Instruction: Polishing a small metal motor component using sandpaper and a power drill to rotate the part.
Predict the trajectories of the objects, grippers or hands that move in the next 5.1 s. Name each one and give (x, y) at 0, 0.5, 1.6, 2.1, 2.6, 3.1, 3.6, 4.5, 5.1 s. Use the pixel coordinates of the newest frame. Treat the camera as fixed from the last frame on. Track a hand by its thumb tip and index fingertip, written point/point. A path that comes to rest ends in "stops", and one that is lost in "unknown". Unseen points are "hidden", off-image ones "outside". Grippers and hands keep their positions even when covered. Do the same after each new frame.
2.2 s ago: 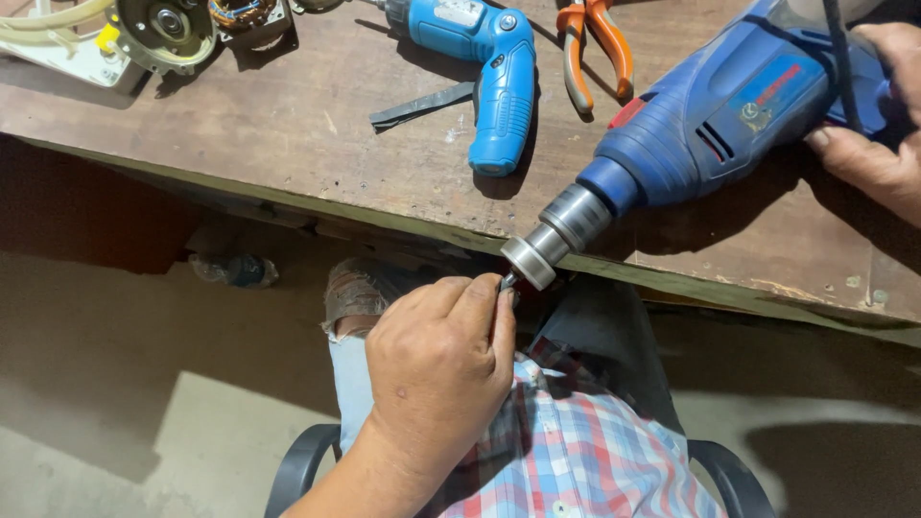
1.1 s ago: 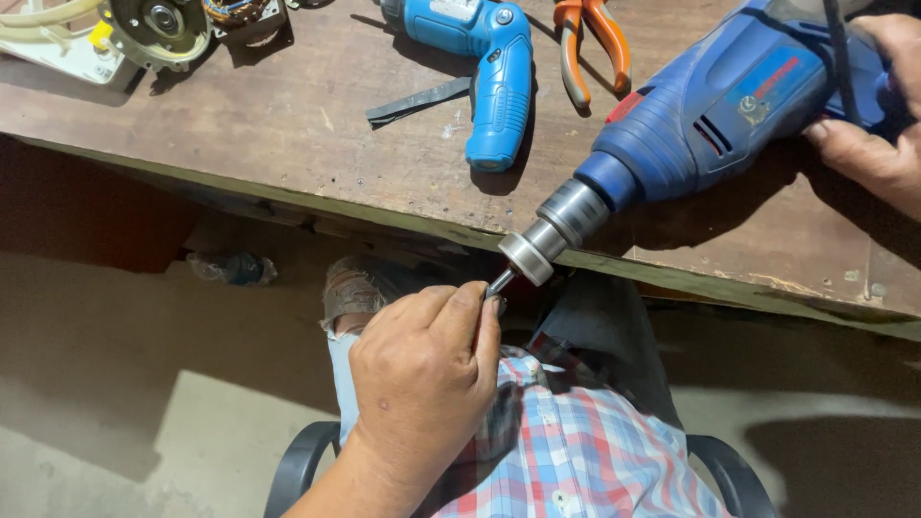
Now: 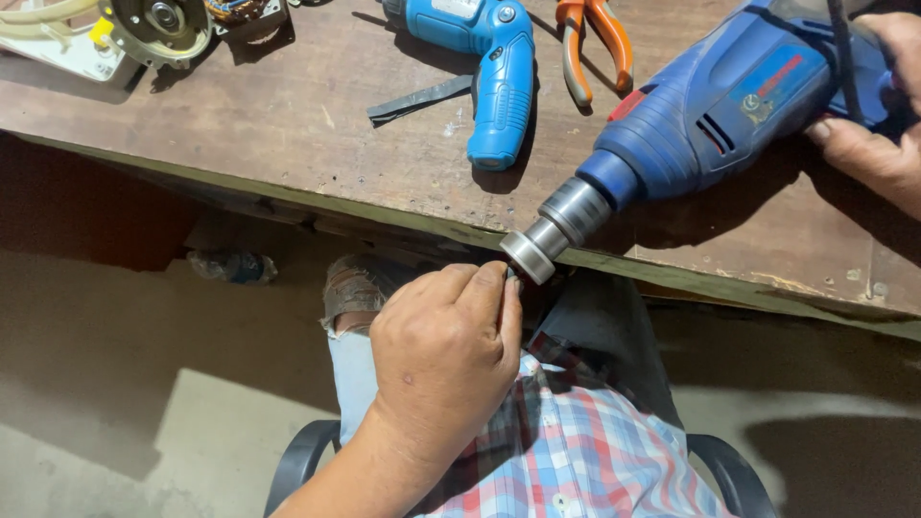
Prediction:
wide gray piece of sandpaper: (511, 275) (499, 297) (506, 286) (511, 275) (510, 276) (511, 274) (495, 297) (511, 272) (501, 291)
left hand: (502, 273)/(495, 303) (488, 292)/(487, 291) (496, 281)/(492, 292) (501, 274)/(496, 299) (502, 278)/(497, 296) (503, 277)/(498, 295) (487, 292)/(486, 295) (504, 273)/(496, 299) (491, 287)/(488, 298)

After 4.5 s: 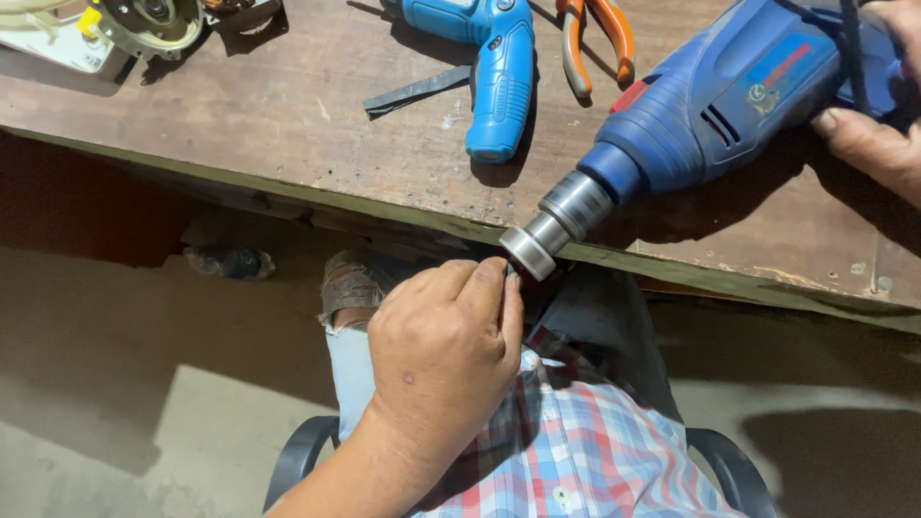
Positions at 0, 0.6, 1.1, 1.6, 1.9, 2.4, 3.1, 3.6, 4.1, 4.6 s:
dark blue Bosch power drill: (732, 94) (733, 91) (736, 90) (733, 91) (732, 88) (732, 95) (744, 103) (744, 103) (718, 76) (763, 61)
small metal motor rotor with shaft: (527, 252) (529, 252) (531, 249) (529, 250) (528, 249) (531, 255) (531, 258) (531, 258) (543, 241) (568, 231)
wide gray piece of sandpaper: (511, 269) (500, 288) (497, 291) (511, 269) (511, 266) (494, 293) (322, 259) (309, 56) stops
left hand: (504, 270)/(496, 296) (491, 284)/(488, 295) (486, 287)/(485, 299) (505, 272)/(498, 289) (505, 269)/(498, 289) (493, 293)/(484, 312) (305, 271)/(304, 257) (371, 93)/(339, 23) (570, 293)/(512, 197) (555, 257)/(528, 234)
right hand: (814, 110)/(830, 21) (818, 110)/(833, 19) (814, 113)/(823, 25) (812, 111)/(828, 12) (813, 112)/(826, 9) (806, 155)/outside (813, 161)/outside (824, 161)/outside (581, 252)/(576, 166) (569, 223)/(567, 197)

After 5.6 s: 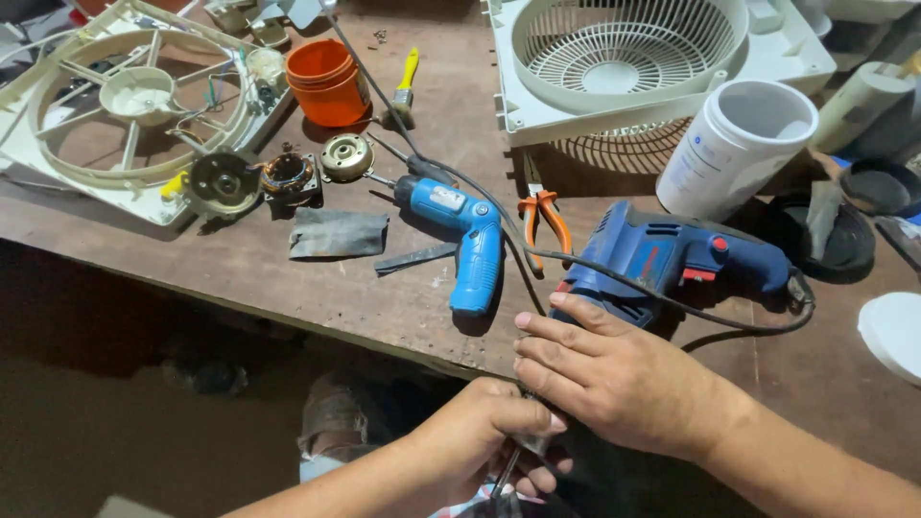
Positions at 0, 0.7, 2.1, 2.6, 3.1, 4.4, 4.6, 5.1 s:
dark blue Bosch power drill: (648, 262) (647, 271) (634, 264) (623, 267) (602, 266) (605, 283) (612, 264) (609, 262)
small metal motor rotor with shaft: (527, 443) hidden (555, 465) (572, 482) hidden (556, 487) (536, 457) (487, 501)
left hand: (561, 423)/(569, 432) (578, 454)/(584, 448) (600, 450)/(598, 457) (610, 481)/(623, 460) (598, 488)/(609, 488) (593, 464)/(584, 462) (574, 451)/(581, 460) (501, 496)/(536, 467)
right hand: (541, 383)/(520, 369) (547, 400)/(550, 399) (563, 412)/(547, 397) (554, 411)/(545, 406) (543, 409)/(541, 409) (535, 406)/(520, 398) (546, 420)/(537, 404) (583, 395)/(517, 352)

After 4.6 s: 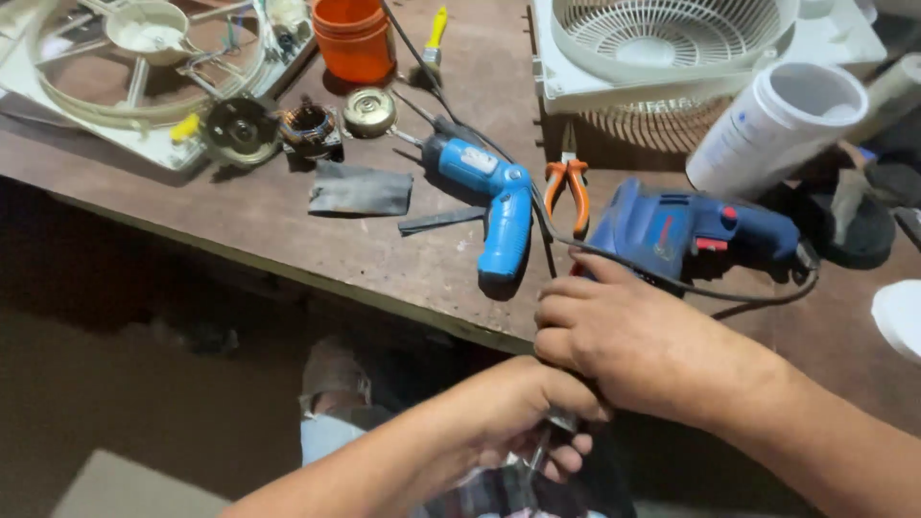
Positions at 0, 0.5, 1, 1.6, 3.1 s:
dark blue Bosch power drill: (655, 235) (650, 233) (629, 251) stops
small metal motor rotor with shaft: (558, 422) (510, 461) (473, 435) (493, 510) (421, 455)
left hand: (599, 417)/(604, 426) (531, 455)/(559, 430) (487, 453)/(501, 406) (470, 503)/(482, 495) (394, 455)/(406, 448)
right hand: (572, 386)/(565, 370) (609, 364)/(549, 318) (543, 478)/(536, 464) outside (441, 469)/(445, 469)

